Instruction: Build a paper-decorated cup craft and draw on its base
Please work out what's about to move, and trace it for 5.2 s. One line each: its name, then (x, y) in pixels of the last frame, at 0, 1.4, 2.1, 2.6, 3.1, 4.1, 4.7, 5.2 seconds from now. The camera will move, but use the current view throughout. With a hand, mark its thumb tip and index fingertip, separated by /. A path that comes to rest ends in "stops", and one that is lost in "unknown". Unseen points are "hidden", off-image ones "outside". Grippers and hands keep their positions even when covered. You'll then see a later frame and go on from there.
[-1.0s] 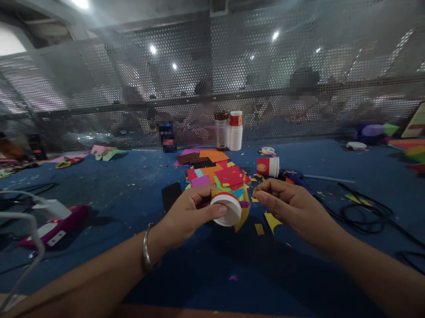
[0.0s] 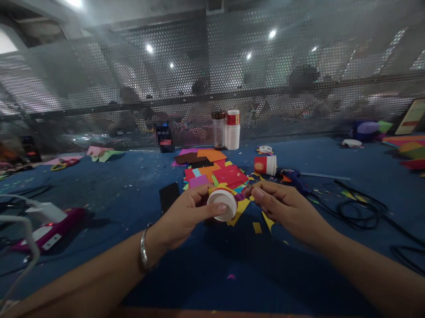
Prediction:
cut-down paper cup craft with yellow circle: (222, 204) (229, 216) (228, 216) (227, 213) (227, 217) (223, 201) (230, 208) (232, 211)
dark-handled scissors: (249, 193) (245, 207) (244, 208) (245, 203) (251, 202) (249, 197) stops
yellow paper sheet: (239, 208) (231, 194) (231, 194) (230, 193) (229, 194) (236, 210) (230, 190) (228, 190)
left hand: (232, 208)/(228, 200) (240, 225)/(229, 213) (237, 225)/(230, 214) (236, 223)/(232, 211) (238, 232)/(235, 218) (230, 200)/(223, 196) (235, 208)/(229, 203) (238, 214)/(230, 208)
right hand: (248, 189)/(254, 208) (243, 212)/(241, 222) (243, 214)/(244, 224) (245, 207)/(244, 219) (240, 211)/(242, 211) (246, 197)/(249, 212) (245, 199)/(249, 216) (245, 201)/(253, 219)

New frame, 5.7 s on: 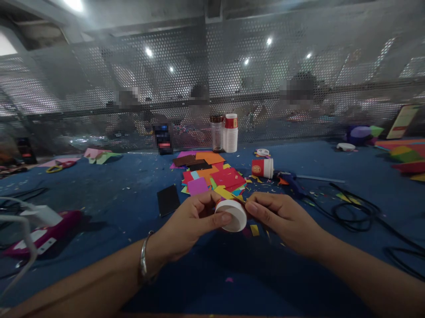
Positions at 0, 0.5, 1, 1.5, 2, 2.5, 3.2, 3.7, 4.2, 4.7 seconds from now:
cut-down paper cup craft with yellow circle: (231, 215) (226, 213) (218, 207) (206, 192) (202, 190) (221, 209) (207, 206) (200, 222) stops
dark-handled scissors: (246, 204) (245, 203) (248, 200) (249, 218) (240, 231) (248, 243) stops
yellow paper sheet: (226, 193) (230, 196) (235, 207) (230, 206) (230, 206) (230, 206) (230, 206) (230, 206) (232, 212) (207, 183)
left hand: (237, 216)/(230, 210) (234, 216)/(228, 209) (227, 209)/(214, 198) (215, 193)/(202, 187) (207, 188)/(201, 177) (226, 205)/(218, 194) (207, 206)/(208, 192) (203, 202)/(199, 204) (224, 201)/(242, 195) (196, 180)/(202, 167)
right hand: (244, 203)/(256, 223) (243, 203)/(256, 224) (242, 199)/(254, 213) (241, 222)/(249, 227) (237, 235)/(238, 239) (245, 197)/(248, 211) (255, 190)/(258, 200) (257, 199)/(262, 207) (261, 187)/(265, 197) (271, 181)/(276, 190)

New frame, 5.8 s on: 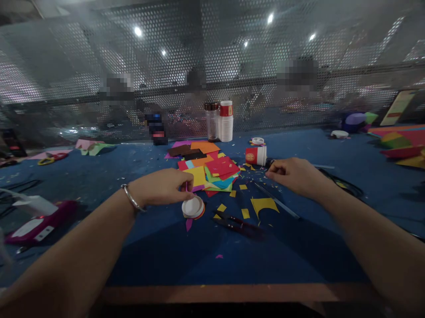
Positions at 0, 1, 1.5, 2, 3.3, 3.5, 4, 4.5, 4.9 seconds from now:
cut-down paper cup craft with yellow circle: (193, 207) (211, 178) (207, 164) (209, 168) (198, 195) stops
dark-handled scissors: (239, 225) (239, 225) (231, 221) (238, 226) (266, 205) (260, 206) (255, 201) (257, 204) (265, 209)
left hand: (193, 195)/(187, 196) (205, 176)/(198, 181) (203, 164)/(193, 164) (207, 167)/(197, 166) (198, 188)/(196, 184) (223, 190)/(219, 173) (231, 191)/(225, 179) (235, 192)/(227, 188) (218, 198)/(219, 201)
right hand: (267, 174)/(269, 180) (247, 181)/(251, 188) (237, 220)/(245, 221) (252, 228)/(252, 230) (259, 199)/(265, 201) (252, 203)/(259, 205) (248, 202)/(262, 206) (248, 206)/(261, 208) (256, 205)/(266, 208)

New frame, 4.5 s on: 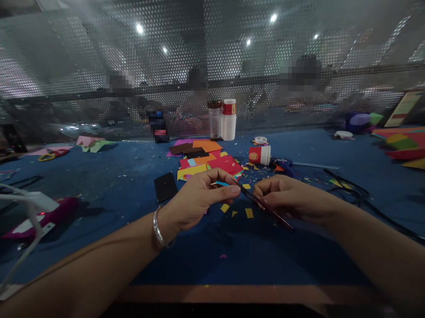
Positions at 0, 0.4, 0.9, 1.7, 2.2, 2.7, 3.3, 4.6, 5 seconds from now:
cut-down paper cup craft with yellow circle: (207, 196) (207, 196) (207, 196) (204, 197) (210, 192) (217, 181) (219, 174) (215, 176) (215, 170)
dark-handled scissors: (264, 204) (271, 210) stops
blue hot glue gun: (284, 166) (284, 166) (284, 166) (288, 166) (294, 165) (306, 149) (310, 129) (328, 116) (326, 110)
left hand: (241, 191)/(233, 187) (222, 198)/(223, 201) (197, 185)/(191, 183) (203, 197)/(188, 196) (207, 188)/(196, 188) (212, 180)/(199, 177) (215, 180)/(207, 161) (216, 172)/(210, 176) (218, 177)/(213, 155)
right hand: (255, 206)/(268, 208) (262, 205)/(271, 208) (280, 176)/(284, 181) (284, 174)/(292, 179) (292, 164)/(297, 167) (310, 155)/(313, 154) (306, 134)/(323, 136) (327, 136)/(332, 131) (327, 125)/(326, 132)

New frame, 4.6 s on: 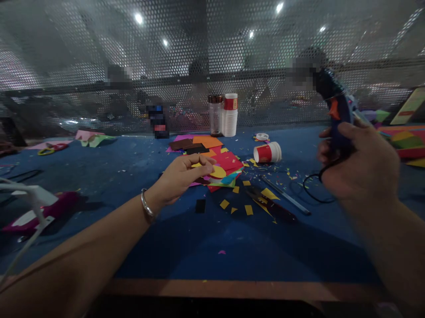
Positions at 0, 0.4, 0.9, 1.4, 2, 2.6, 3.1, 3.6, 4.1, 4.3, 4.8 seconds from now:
blue hot glue gun: (337, 108) (336, 101) (321, 118) (301, 136) (275, 155) (275, 159) (274, 160) (274, 159) (270, 162) stops
left hand: (216, 168)/(210, 172) (219, 173)/(213, 151) (212, 167)/(213, 154) (210, 163)/(214, 157) (208, 159)/(214, 157) (215, 164)/(216, 166) (215, 165)/(218, 168) (211, 161)/(217, 162) (209, 158)/(214, 157) (210, 159)/(214, 158) (211, 161)/(215, 158)
right hand: (332, 131)/(339, 126) (334, 120)/(332, 128) (308, 133)/(317, 145) (286, 153)/(296, 158) (267, 170)/(285, 186) (272, 174)/(293, 184) (274, 173)/(296, 183) (271, 172)/(289, 183) (268, 176)/(286, 186) stops

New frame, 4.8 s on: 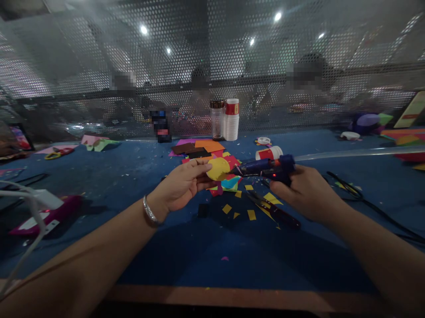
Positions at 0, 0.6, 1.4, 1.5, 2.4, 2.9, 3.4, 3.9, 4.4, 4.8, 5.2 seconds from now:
blue hot glue gun: (270, 169) (273, 165) (315, 147) (318, 146) (307, 155) (286, 165) stops
left hand: (213, 166)/(217, 163) (209, 163)/(214, 161) (207, 162)/(214, 160) (207, 161)/(213, 159) (208, 162)/(215, 159) (211, 164)/(218, 163) (213, 166)/(220, 166) (215, 168)/(220, 168) (214, 167)/(219, 167) (215, 172)/(218, 169) (217, 173)/(220, 172)
right hand: (271, 182)/(291, 192) (271, 178)/(292, 188) (304, 157)/(308, 159) (306, 157)/(310, 158) (302, 162)/(304, 164) (283, 167)/(284, 170) (248, 187)/(242, 184) (252, 189)/(248, 190) (252, 189)/(243, 188) (256, 190)/(251, 191) (257, 188)/(252, 187)

